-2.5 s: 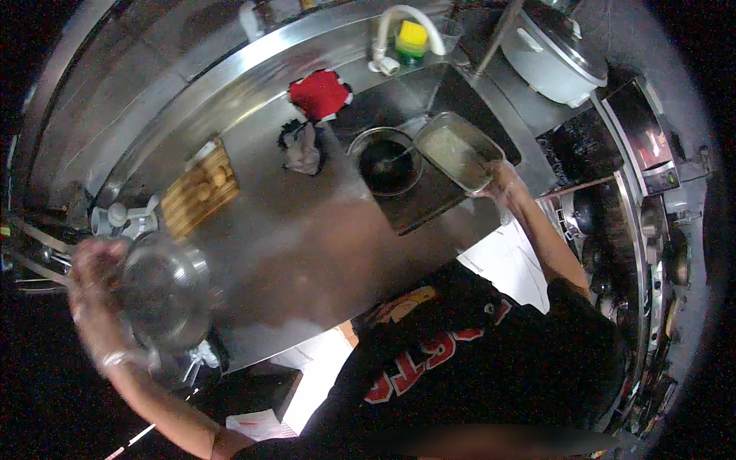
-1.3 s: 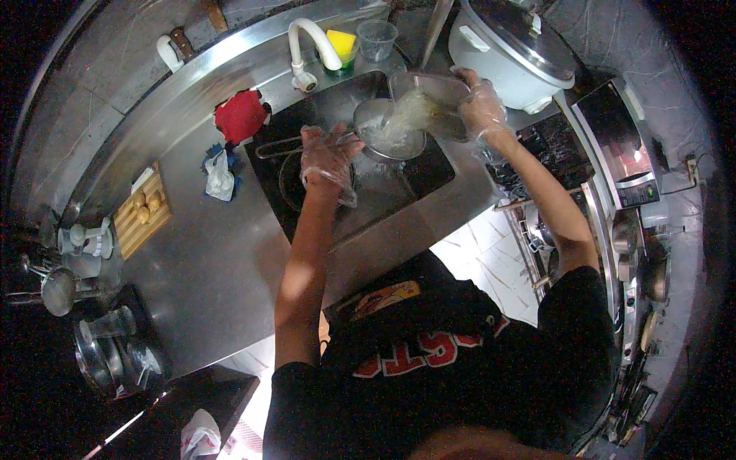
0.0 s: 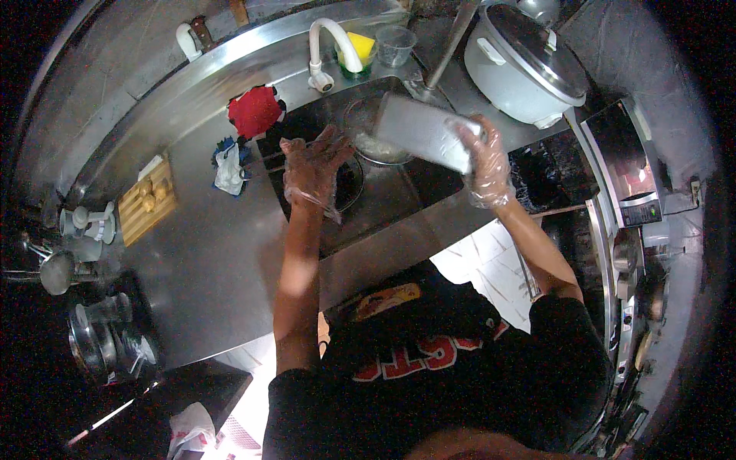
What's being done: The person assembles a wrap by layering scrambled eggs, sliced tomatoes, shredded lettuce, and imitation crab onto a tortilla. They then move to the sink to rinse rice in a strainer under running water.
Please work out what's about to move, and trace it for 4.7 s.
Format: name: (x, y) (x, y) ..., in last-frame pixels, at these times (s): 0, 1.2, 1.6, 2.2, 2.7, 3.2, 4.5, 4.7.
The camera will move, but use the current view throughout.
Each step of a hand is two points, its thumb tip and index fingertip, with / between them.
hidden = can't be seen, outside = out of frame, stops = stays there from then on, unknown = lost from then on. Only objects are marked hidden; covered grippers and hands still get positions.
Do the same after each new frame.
metal mesh strainer with wire handle: (376, 131) (359, 191) (364, 203) (338, 156) (360, 147) stops
rectangular steel food pan: (425, 131) (297, 138) (201, 177) (180, 170) stops
clump of wet white rice: (379, 146) (363, 194) (353, 181) (334, 157) (361, 154) (369, 158) (360, 160) (362, 159)
left hand: (283, 141)/(307, 137) (283, 201)/(305, 189) (290, 227)/(308, 211) (259, 201)/(280, 183) (273, 187)/(297, 177) stops
right hand: (474, 157)/(459, 121) (359, 140)/(348, 143) (219, 203)/(220, 180) (362, 141)/(369, 137) (372, 143)/(369, 138) (372, 133)/(368, 129) (367, 131)/(371, 131) (366, 136)/(369, 134)

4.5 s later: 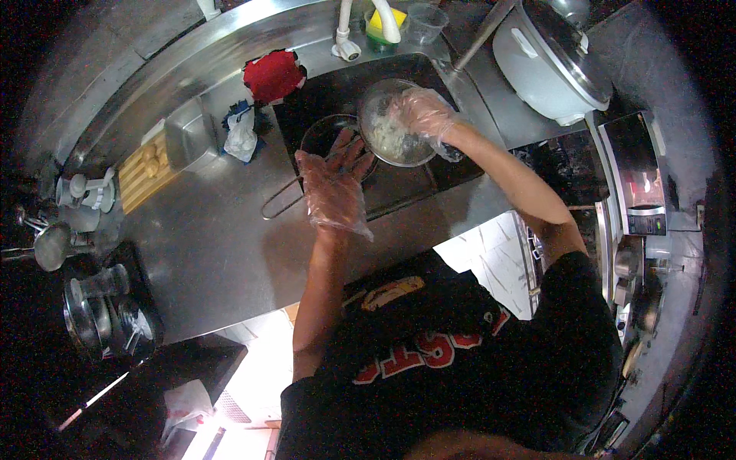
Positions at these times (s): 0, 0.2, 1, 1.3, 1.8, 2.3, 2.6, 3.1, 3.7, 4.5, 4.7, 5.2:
metal mesh strainer with wire handle: (398, 122) (397, 122) (406, 118) (402, 113) (402, 113) (404, 113) (400, 116) (397, 124) (398, 134) (395, 130) (411, 126) (375, 114)
clump of wet white rice: (390, 135) (392, 134) (401, 128) (395, 123) (389, 122) (391, 122) (390, 127) (393, 133) (405, 144) (397, 138) (404, 141) (393, 130)
right hand: (396, 106)/(400, 106) (395, 110)/(398, 109) (408, 104)/(407, 107) (414, 125)/(417, 126) (416, 138)/(414, 141) (420, 144)/(413, 150) (421, 166)/(413, 158) (441, 132)/(438, 129) (603, 168)/(603, 162) (502, 126)/(488, 112) (400, 108)/(387, 101) (351, 131)/(340, 118)

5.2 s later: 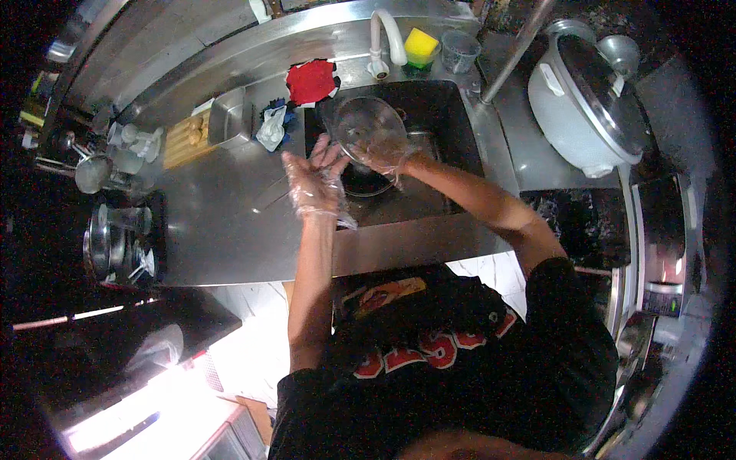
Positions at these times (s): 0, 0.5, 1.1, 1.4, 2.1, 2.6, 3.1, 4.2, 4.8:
metal mesh strainer with wire handle: (368, 130) (391, 144) (385, 140) (379, 138) (376, 132) (372, 133) (373, 131) (374, 125) (373, 124)
clump of wet white rice: (390, 148) (390, 140) (382, 137) (373, 125) (369, 111) (365, 129) (372, 142) (367, 147) (381, 146)
left hand: (285, 156)/(310, 157) (316, 175)/(341, 174) (305, 187)/(331, 185) (298, 190)/(324, 190) (293, 192)/(320, 196) (291, 190)/(320, 196) (295, 188)/(321, 197) (297, 189)/(322, 199) (290, 187)/(318, 200)
right hand: (356, 143)/(349, 131) (380, 119)/(370, 130) (354, 137)/(359, 140) (343, 127)/(364, 137) (333, 112)/(352, 117) (371, 138)/(366, 127) (365, 121)/(360, 121) (368, 131)/(363, 128) (370, 121)/(359, 129)

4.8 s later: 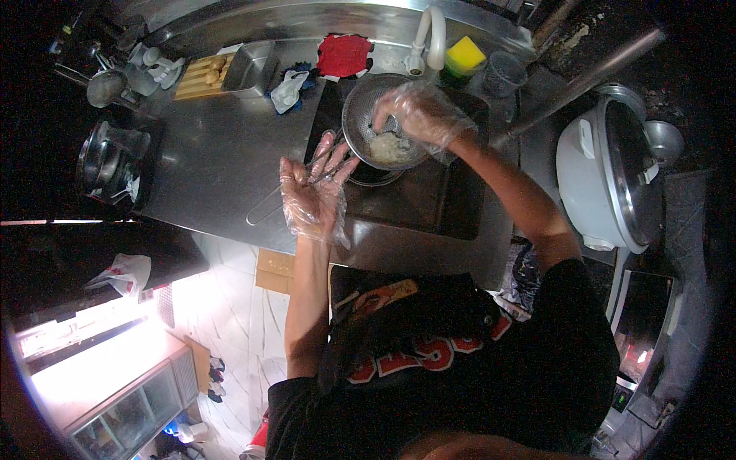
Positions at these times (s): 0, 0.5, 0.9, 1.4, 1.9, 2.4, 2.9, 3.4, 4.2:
metal mesh strainer with wire handle: (389, 122) (389, 118) (383, 120) (392, 118) (393, 133) (391, 145) (394, 143) (396, 139) (392, 128)
clump of wet white rice: (389, 147) (385, 144) (381, 145) (390, 144) (393, 143) (397, 142) (398, 145) (401, 126) hidden
left hand: (283, 158)/(306, 180) (282, 153)/(306, 175) (279, 156)/(303, 178) (282, 154)/(310, 173) (320, 147)/(346, 144) (311, 161)/(333, 163) (309, 159)/(331, 168) (304, 161)/(325, 175) (297, 158)/(318, 176)
right hand: (390, 116)/(376, 119) (397, 104)/(378, 103) (392, 108)/(383, 105) (378, 139)/(374, 134) (375, 144)/(366, 139) (398, 118)/(380, 130) (380, 116)/(389, 134) (372, 110)/(382, 128) (380, 97)/(361, 87)

